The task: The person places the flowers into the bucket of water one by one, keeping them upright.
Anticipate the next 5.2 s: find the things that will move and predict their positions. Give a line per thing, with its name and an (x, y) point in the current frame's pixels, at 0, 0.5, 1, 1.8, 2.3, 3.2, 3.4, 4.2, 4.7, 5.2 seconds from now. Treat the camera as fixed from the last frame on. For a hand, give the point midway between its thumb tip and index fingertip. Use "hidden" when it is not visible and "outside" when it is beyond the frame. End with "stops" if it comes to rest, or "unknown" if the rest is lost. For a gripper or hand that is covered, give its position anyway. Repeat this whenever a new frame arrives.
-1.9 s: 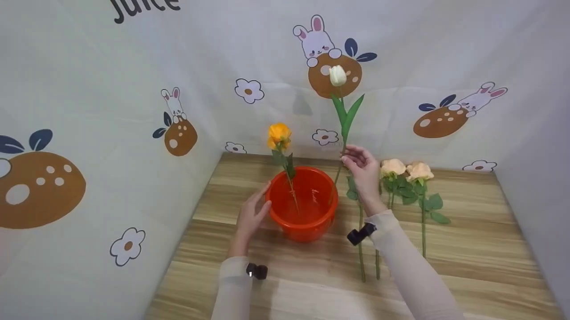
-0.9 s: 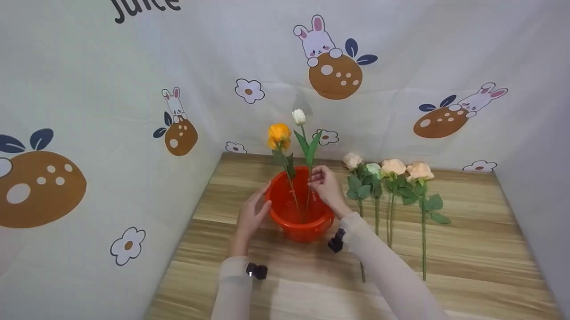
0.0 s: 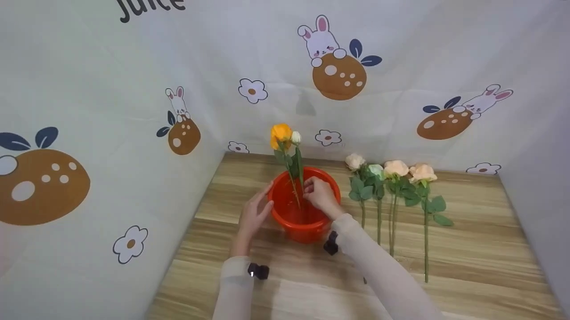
right hand: (300, 193) (312, 178) (334, 171) (378, 172) (402, 177) (431, 195) (435, 200) (435, 214) (430, 219) (425, 225)

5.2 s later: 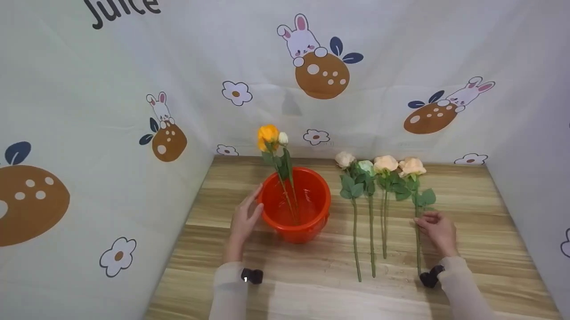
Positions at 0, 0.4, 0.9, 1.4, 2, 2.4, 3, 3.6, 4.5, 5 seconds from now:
peach rose with small bud: (416, 198) (416, 199) (414, 200) (415, 202) (418, 203) (419, 202) (421, 196) (418, 189) (409, 185) (381, 189)
right hand: (415, 219) (414, 223) (412, 222) (412, 221) (415, 220) (416, 217) (418, 210) (415, 207) (407, 202) (403, 198)

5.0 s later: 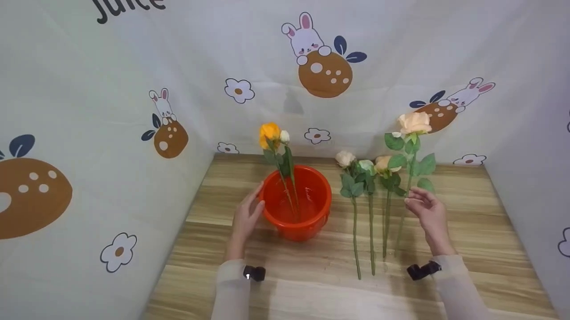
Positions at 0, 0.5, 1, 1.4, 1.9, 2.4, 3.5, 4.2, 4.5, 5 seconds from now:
peach rose with small bud: (411, 166) (404, 162) (397, 156) (392, 151) (381, 145) (373, 135) (336, 136) (315, 149) (310, 152) (304, 156)
right hand: (403, 197) (395, 192) (390, 188) (385, 183) (375, 176) (365, 167) (323, 165) (310, 177) (306, 180) (304, 180)

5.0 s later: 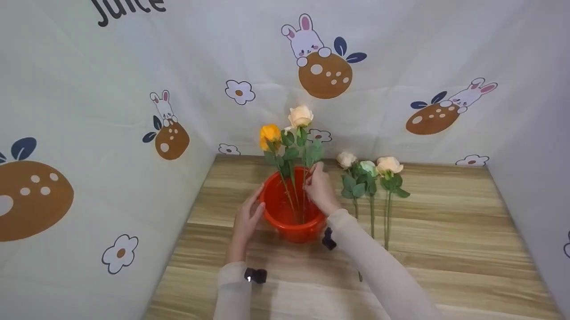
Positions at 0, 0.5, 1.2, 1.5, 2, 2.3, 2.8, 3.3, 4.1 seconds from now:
right hand: (305, 181) (299, 186) (315, 175) (325, 170) (342, 165) (350, 164) (362, 163) (380, 167) (391, 185)

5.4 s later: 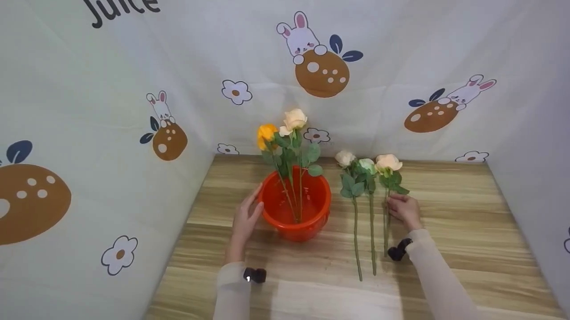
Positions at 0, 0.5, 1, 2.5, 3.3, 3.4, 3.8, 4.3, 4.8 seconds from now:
peach rose: (388, 191) (388, 193) (388, 193) (390, 178) (382, 164) (380, 162) (372, 153) (359, 141) (347, 136)
right hand: (385, 200) (385, 202) (385, 201) (385, 189) (376, 175) (374, 172) (367, 164) (353, 154) (342, 147)

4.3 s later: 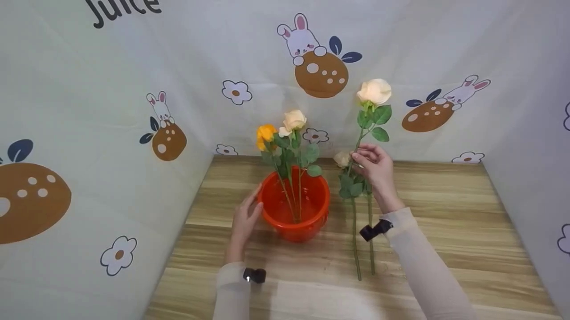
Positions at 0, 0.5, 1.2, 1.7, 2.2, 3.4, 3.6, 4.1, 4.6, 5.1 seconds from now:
peach rose: (360, 138) (349, 132) (340, 137) (335, 145) (330, 151) (320, 162) stops
right hand: (353, 153) (341, 147) (331, 152) (325, 161) (320, 170) (313, 177) (312, 177) (315, 173) stops

